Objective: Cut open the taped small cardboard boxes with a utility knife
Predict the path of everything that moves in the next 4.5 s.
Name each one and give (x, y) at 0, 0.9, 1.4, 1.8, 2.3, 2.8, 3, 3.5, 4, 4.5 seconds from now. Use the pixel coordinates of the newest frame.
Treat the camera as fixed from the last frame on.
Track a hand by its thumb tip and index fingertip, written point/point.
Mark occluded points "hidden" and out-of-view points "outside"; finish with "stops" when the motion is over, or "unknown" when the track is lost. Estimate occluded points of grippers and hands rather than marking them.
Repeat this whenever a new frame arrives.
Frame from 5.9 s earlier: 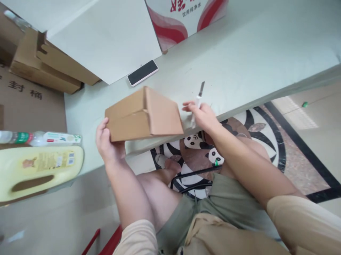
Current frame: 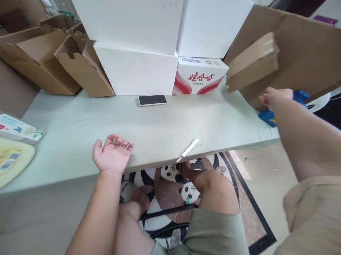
small brown cardboard box: (86, 68) (86, 68) (87, 72) (125, 143) (155, 146) (144, 119) (135, 120) (141, 112) (134, 110) (129, 111)
left hand: (98, 139)/(114, 139) (82, 143)/(93, 146) (73, 139)/(78, 138) (57, 149)/(62, 144) (124, 138)/(127, 135) (124, 149)/(124, 136) (120, 145)/(121, 139) (118, 142)/(124, 135) (115, 141)/(126, 132) (112, 141)/(124, 133)

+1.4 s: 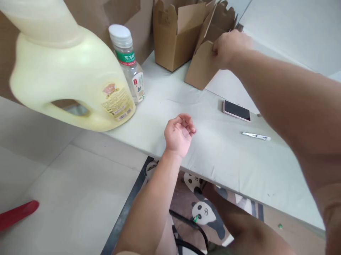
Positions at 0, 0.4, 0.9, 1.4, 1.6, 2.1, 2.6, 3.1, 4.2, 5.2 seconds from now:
white utility knife: (257, 136) (257, 136) (257, 136) (257, 136) (257, 136) (257, 136) (257, 136) (257, 136) (257, 136) (263, 140)
small brown cardboard box: (209, 51) (242, 156) (251, 170) (259, 135) (235, 125) (245, 121) (250, 117) (248, 118) (252, 119) (240, 114)
left hand: (180, 117)/(186, 119) (207, 137)/(200, 128) (240, 149)/(237, 145) (244, 165)/(221, 139) (230, 154)/(213, 139) (228, 148)/(219, 136) (235, 150)/(226, 136) (236, 149)/(227, 138) (243, 154)/(231, 137) (211, 135)/(209, 131)
right hand: (210, 51)/(213, 52) (286, 179)/(301, 163) (299, 203)/(285, 181) (285, 202)/(262, 161) (317, 203)/(281, 180) outside/(336, 211) outside outside outside/(329, 213) (264, 146)/(260, 143)

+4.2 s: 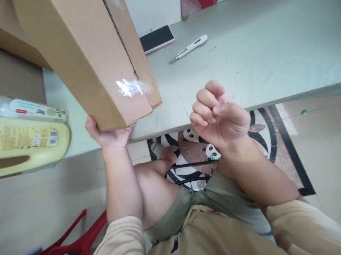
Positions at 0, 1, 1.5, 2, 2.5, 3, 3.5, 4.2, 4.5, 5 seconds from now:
white utility knife: (190, 48) (189, 56) (195, 70) (183, 90) (238, 72) (201, 128) (191, 133) (207, 101) (216, 81) (216, 94)
small brown cardboard box: (96, 64) (104, 62) (165, 78) (169, 75) (154, 83) (150, 82) (150, 81) (149, 78) (147, 79) (150, 77)
left hand: (87, 116)/(109, 98) (87, 114)/(108, 104) (140, 114)/(154, 112) (144, 112)/(133, 98) (164, 126)/(159, 116) (173, 128)/(170, 116) (174, 125)/(171, 115) (168, 123)/(160, 115) (168, 123)/(157, 114) (167, 121)/(156, 115)
right hand: (203, 106)/(217, 99) (192, 63)/(191, 62) (196, 80)/(187, 77) (187, 99)/(176, 92) (246, 66)/(239, 58) (169, 119)/(177, 110) (169, 118)/(171, 119) unknown

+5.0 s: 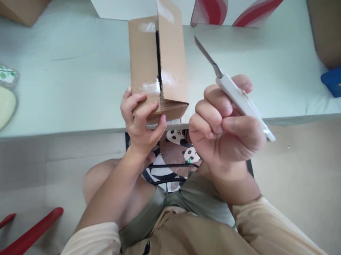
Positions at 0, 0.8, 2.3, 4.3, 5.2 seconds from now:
white utility knife: (237, 96) (237, 103) (202, 95) (197, 92) (197, 92)
small brown cardboard box: (158, 65) (159, 64) (144, 60) (151, 100) (333, 80)
left hand: (164, 116)/(152, 107) (165, 118)/(158, 104) (132, 110)/(117, 97) unknown
right hand: (221, 121)/(238, 98) (215, 122)/(229, 100) (199, 101)/(202, 83) (211, 85)/(208, 93) outside/(311, 94)

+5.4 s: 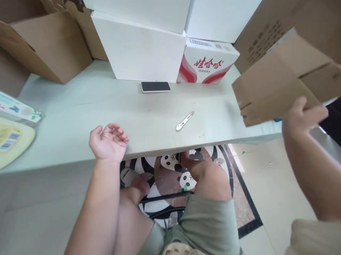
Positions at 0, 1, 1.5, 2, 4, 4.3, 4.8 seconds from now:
small brown cardboard box: (47, 44) (47, 44) (50, 48) (141, 117) (139, 104) (153, 113) (147, 117)
left hand: (101, 120)/(114, 127) (65, 129)/(76, 133) (51, 136)/(55, 137) (27, 142)/(34, 140) (126, 122)/(144, 129) (150, 147)/(139, 155) (151, 146)/(150, 133)

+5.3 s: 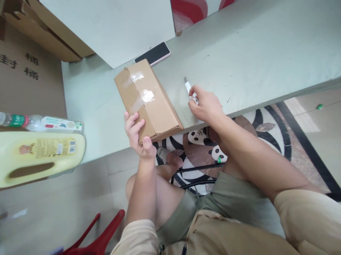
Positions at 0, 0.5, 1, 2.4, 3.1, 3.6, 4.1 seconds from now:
white utility knife: (191, 91) (204, 76) (168, 85) (151, 96) (170, 90) (181, 86) (192, 91)
small brown cardboard box: (148, 101) (141, 105) (143, 107) (137, 109) (135, 110) (128, 103) (136, 97)
left hand: (146, 139)/(144, 122) (163, 145)/(156, 123) (162, 140)/(159, 122) (160, 140)/(154, 121) (159, 144)/(150, 126) (130, 143)/(125, 127) (109, 131)/(109, 120)
right hand: (192, 101)/(188, 97) (201, 85)/(196, 86) (151, 91)/(142, 90) (144, 103)/(138, 98) unknown

